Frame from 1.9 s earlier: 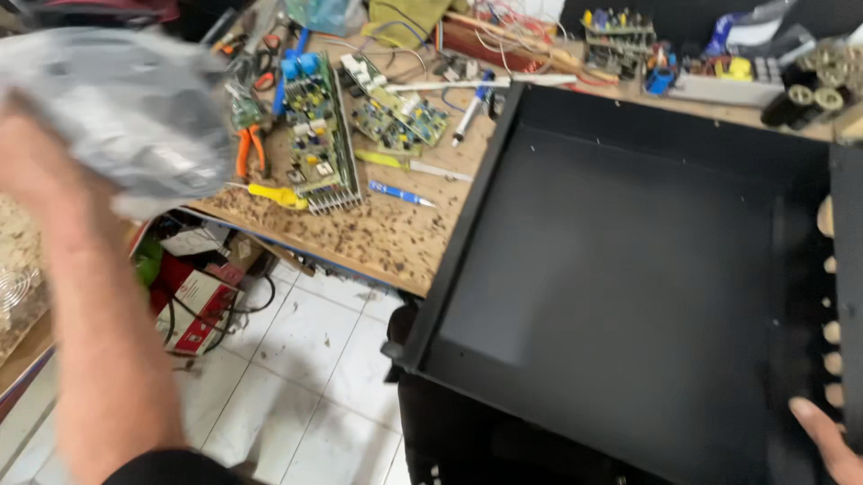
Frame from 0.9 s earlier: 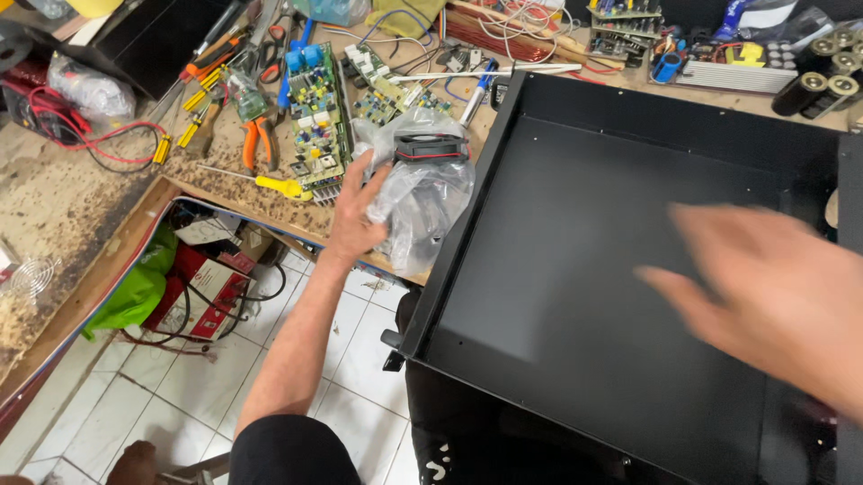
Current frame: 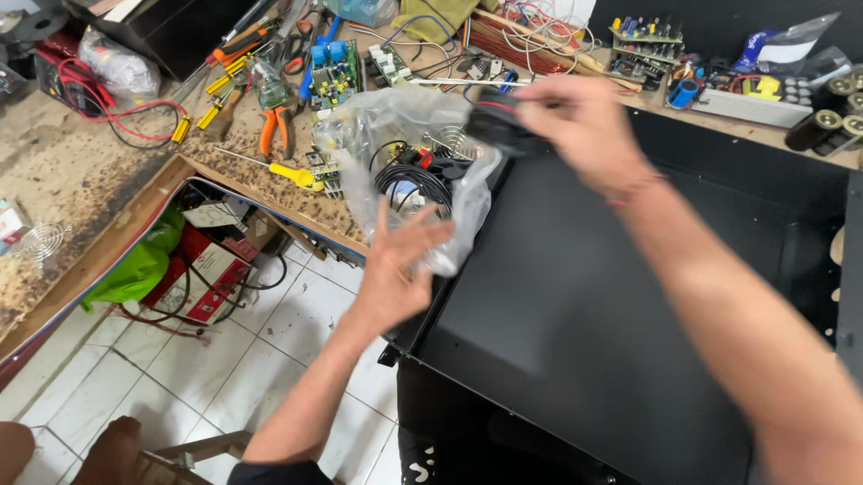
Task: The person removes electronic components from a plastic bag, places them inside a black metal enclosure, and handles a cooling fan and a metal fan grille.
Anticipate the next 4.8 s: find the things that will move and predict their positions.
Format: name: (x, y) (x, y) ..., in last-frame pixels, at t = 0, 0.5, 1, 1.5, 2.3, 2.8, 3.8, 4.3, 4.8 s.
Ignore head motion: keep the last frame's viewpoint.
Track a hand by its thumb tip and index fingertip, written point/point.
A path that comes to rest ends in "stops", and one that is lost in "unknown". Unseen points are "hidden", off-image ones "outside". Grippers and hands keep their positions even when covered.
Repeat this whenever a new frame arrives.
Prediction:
clear plastic bag: (411, 175) (412, 176) (408, 171) (409, 182) (402, 167) (411, 173) (434, 145) (429, 141) (416, 162)
black cooling fan with white label: (506, 124) (631, 245) (633, 249) (633, 249) hidden hidden hidden hidden hidden
black cooling fan: (453, 166) (453, 166) hidden hidden (621, 237) (639, 249) stops
coiled black cable: (411, 191) (411, 191) (411, 191) (411, 191) (411, 191) (411, 192) hidden outside hidden
left hand: (417, 271)/(455, 236) (480, 324)/(481, 283) (482, 327)/(480, 283) (478, 324)/(475, 282) (465, 301)/(462, 279) (479, 308)/(474, 284) (466, 286)/(451, 246) (468, 288)/(452, 246) (453, 298)/(469, 273)
right hand: (519, 118)/(513, 107) (644, 272)/(645, 273) (456, 190)/(448, 171) (448, 166)/(448, 159) (611, 245)/(613, 250) (424, 194)/(431, 146) unknown

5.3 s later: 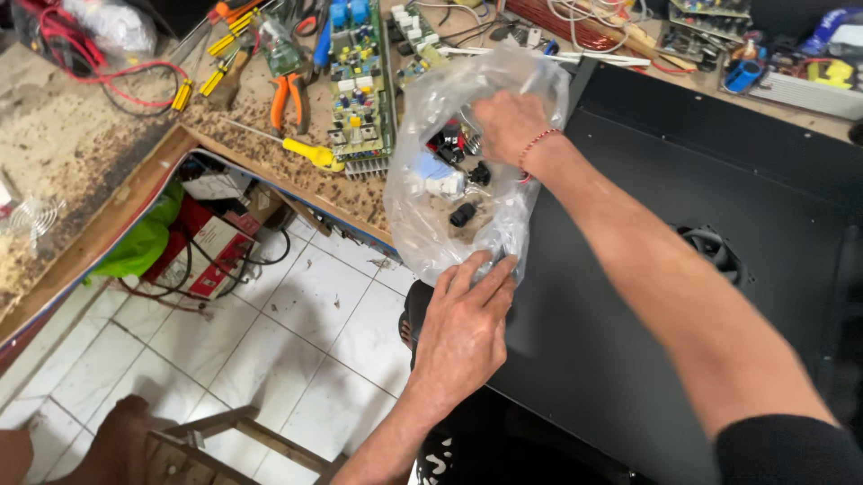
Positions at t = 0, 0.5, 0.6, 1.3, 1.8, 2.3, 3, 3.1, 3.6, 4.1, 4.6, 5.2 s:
clear plastic bag: (465, 168) (465, 152) (468, 151) (465, 150) (476, 157) (493, 155) (491, 151) (480, 148) (467, 148) (471, 147) (462, 156) (457, 160)
round metal fan grille: (472, 135) (711, 341) (695, 342) (684, 336) (676, 332) stops
small packet of white parts: (438, 175) (438, 175) (438, 175) (425, 165) (571, 126) (765, 210) (764, 283) (764, 283) (764, 283) (746, 268) (574, 150) (416, 195)
bunch of black sockets: (469, 195) (469, 195) (469, 195) (469, 195) (469, 195) (469, 195) (469, 195) (469, 195) (469, 195) (469, 195) (469, 195) (460, 211)
right hand: (496, 140)/(487, 113) (711, 334)/(675, 308) (703, 338)/(676, 312) (443, 187)/(444, 162) (584, 153)/(560, 146) (770, 233)/(755, 196) (792, 243)/(786, 245) (720, 214)/(722, 203) (464, 177)/(457, 164) (722, 313)/(729, 233) (583, 187)/(564, 131) (463, 200)/(469, 189)

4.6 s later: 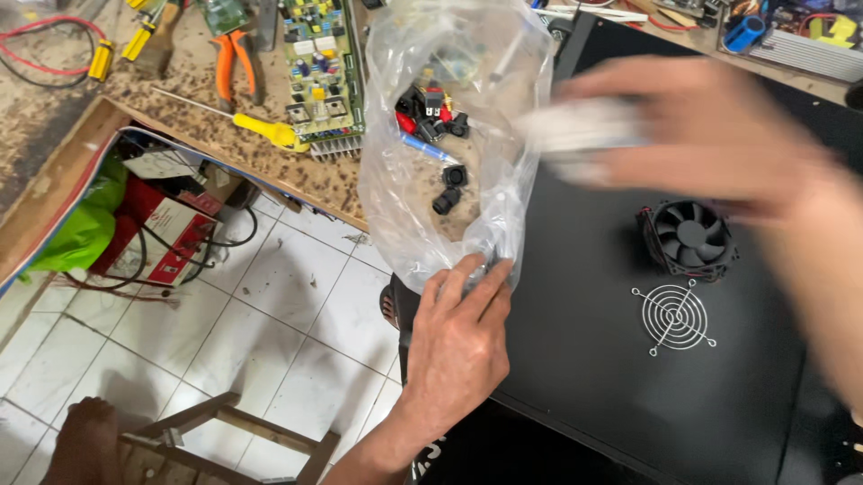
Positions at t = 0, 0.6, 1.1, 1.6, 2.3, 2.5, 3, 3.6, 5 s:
clear plastic bag: (452, 141) (446, 147) (451, 155) (454, 143) (457, 143) (459, 141) (440, 148) (448, 144) (484, 150)
small packet of white parts: (583, 132) (394, 179) stops
bunch of black sockets: (450, 186) (445, 195) (447, 202) (432, 211) (739, 200) (725, 187) stops
bunch of red and black connectors: (425, 112) (425, 112) (425, 112) (425, 112) (425, 112) (425, 112) (429, 94) (434, 72) (701, 165)
left hand: (493, 308)/(507, 287) (489, 309)/(502, 292) (492, 313)/(505, 291) (497, 323)/(510, 295) (504, 320)/(516, 296) (503, 316)/(514, 292) (502, 308)/(514, 284) (503, 309)/(514, 284) (507, 316)/(523, 298)
right hand: (592, 175)/(569, 108) (448, 184)/(454, 171) (460, 146)/(468, 139) (424, 226)/(433, 220) (734, 221)/(718, 205) (731, 208)/(696, 170) (434, 106)/(442, 107) (435, 169)/(394, 117) (703, 199)/(683, 160)

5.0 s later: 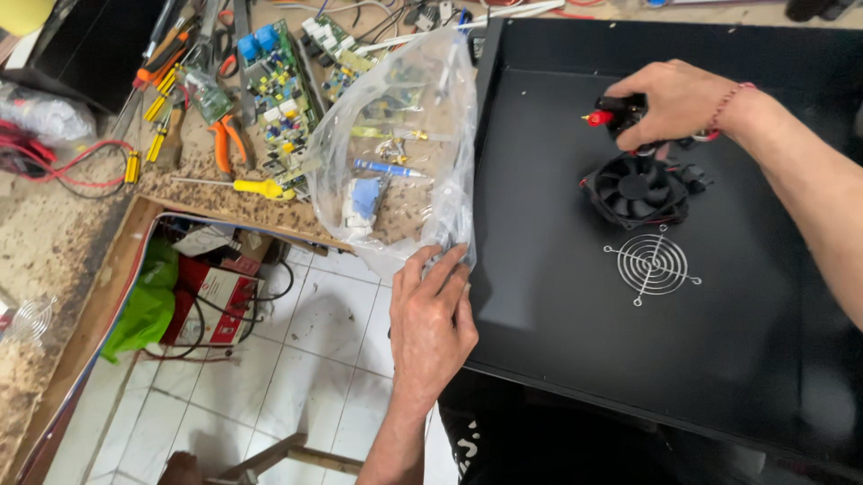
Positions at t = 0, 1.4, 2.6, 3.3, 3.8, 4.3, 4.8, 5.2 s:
clear plastic bag: (398, 155) (373, 156) (403, 139) (375, 21) hidden hidden hidden hidden
small packet of white parts: (361, 202) (361, 202) hidden (390, 28) hidden hidden hidden hidden
bunch of red and black connectors: (616, 116) (580, 149) stops
small gold connector: hidden hidden (629, 217) hidden hidden (615, 200) (728, 268) (696, 241)
left hand: (457, 290)/(467, 271) (448, 293)/(456, 264) (414, 165)/(366, 59) outside unknown
right hand: (624, 145)/(603, 116) (404, 165)/(396, 158) (630, 223)/(629, 221) (617, 248)/(594, 233) (613, 227)/(592, 227) (618, 213)/(604, 206) (730, 275)/(725, 261) (708, 251)/(703, 232)

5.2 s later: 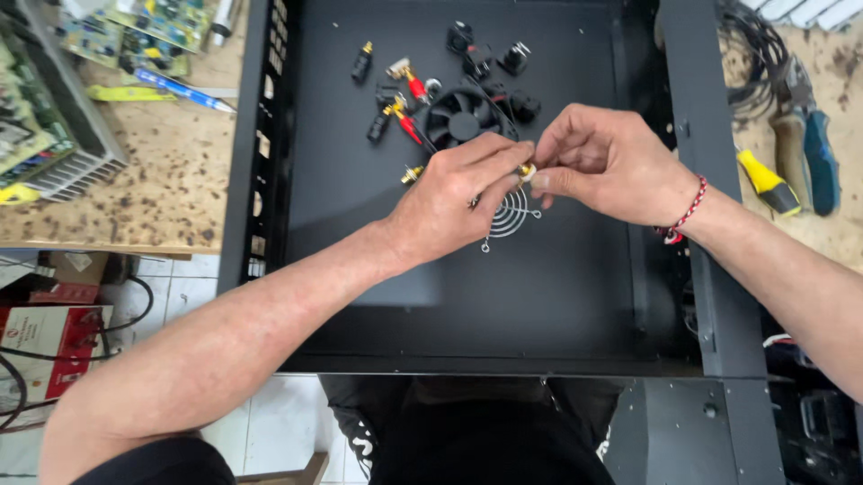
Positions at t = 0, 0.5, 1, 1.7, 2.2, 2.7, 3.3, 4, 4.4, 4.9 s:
small gold connector: (526, 172) (525, 159) (767, 103) (704, 297) (658, 327) (689, 240) (611, 190) (696, 301) (699, 372) (685, 334)
left hand: (514, 173)/(538, 152) (507, 158)/(528, 161) (505, 353)/(473, 305) (364, 374)/(391, 365) (299, 327)/(319, 331) (311, 346)/(289, 310) (350, 316)/(290, 274) (362, 280)/(329, 253) (682, 395)/(718, 376) (638, 318)/(686, 333)
right hand: (542, 182)/(533, 162) (532, 162)/(530, 154) (754, 113)/(739, 99) (707, 302)/(711, 293) (656, 332)/(661, 322) (703, 249)/(689, 231) (616, 188)/(615, 178) (692, 300)/(710, 293) (679, 382)/(680, 355) (703, 336)/(675, 331)

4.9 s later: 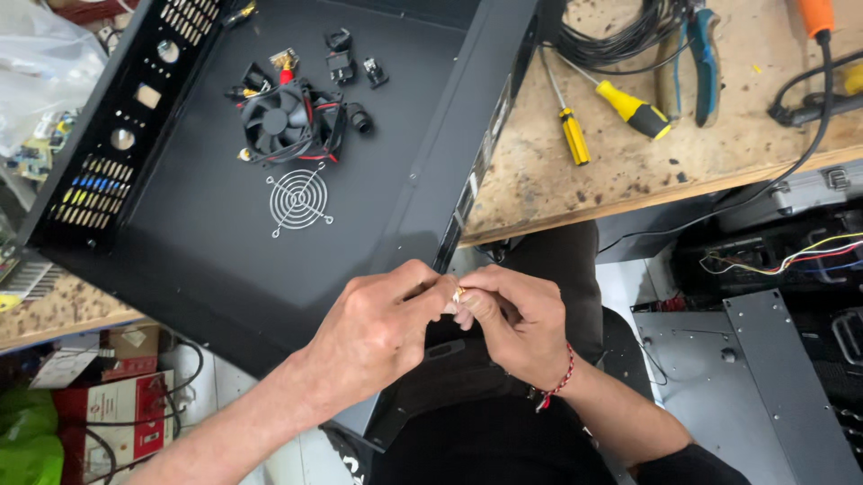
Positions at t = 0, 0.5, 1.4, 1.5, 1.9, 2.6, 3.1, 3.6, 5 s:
black cooling fan: (275, 121) (275, 121) (275, 121) (275, 121) (275, 121) (271, 142) (237, 176) (210, 224) (228, 204)
small gold connector: (457, 294) (466, 267) (438, 128) (432, 135) (421, 157) (382, 145) hidden hidden hidden
left hand: (411, 289)/(456, 293) (433, 264)/(462, 270) (372, 407)/(362, 306) (360, 423)/(353, 323) (328, 441)/(329, 344) (261, 152)/(237, 151) (211, 192)/(191, 147) (207, 236)/(154, 185) (200, 222)/(217, 209)
right hand: (466, 293)/(454, 293) (476, 269)/(473, 253) (443, 127)/(441, 113) (434, 128)/(434, 119) (422, 155)/(416, 148) (396, 137)/(400, 145) (330, 145)/(327, 130) (248, 222)/(225, 208) (243, 221)/(223, 216)

